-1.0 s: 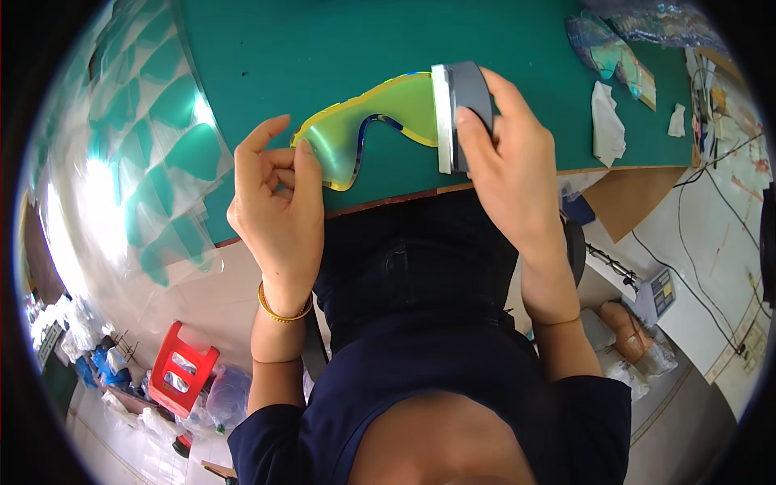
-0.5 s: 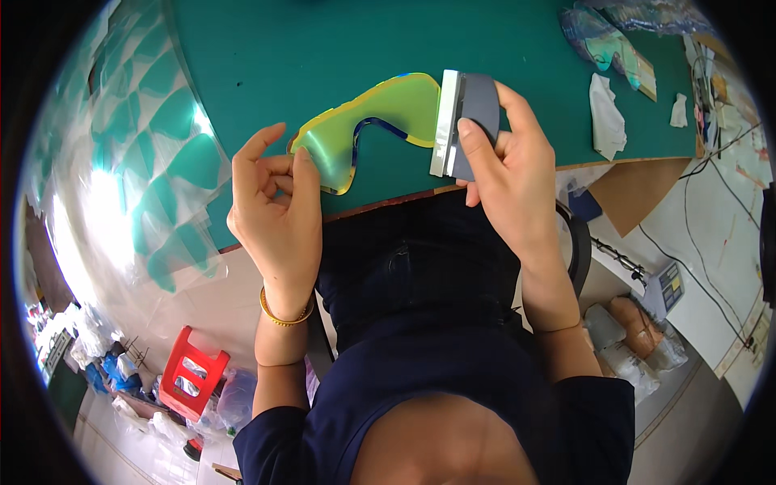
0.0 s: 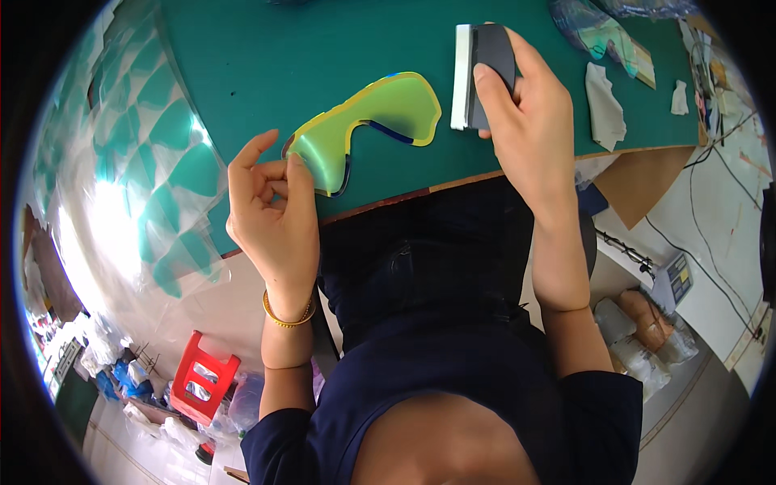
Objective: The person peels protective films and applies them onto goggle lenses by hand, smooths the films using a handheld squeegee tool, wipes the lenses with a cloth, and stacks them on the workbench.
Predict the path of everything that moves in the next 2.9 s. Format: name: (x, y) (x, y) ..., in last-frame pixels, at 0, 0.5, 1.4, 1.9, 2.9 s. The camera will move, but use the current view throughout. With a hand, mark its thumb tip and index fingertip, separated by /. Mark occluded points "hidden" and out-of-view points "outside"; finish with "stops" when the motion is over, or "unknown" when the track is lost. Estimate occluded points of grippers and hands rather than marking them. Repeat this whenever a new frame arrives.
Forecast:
gray handheld squeegee with white edge: (481, 76) (439, 103) (401, 109) (349, 141) (347, 136)
yellow-green goggle lens: (361, 109) (354, 109) (317, 155) stops
left hand: (294, 158)/(275, 139) (293, 161)/(272, 137) (288, 175)/(251, 147) (291, 185)/(260, 156) (266, 200)/(234, 169)
right hand: (474, 72)/(481, 31) (443, 99)/(447, 57) (405, 108)/(408, 65) (357, 131)/(353, 86) (338, 146)/(336, 103)

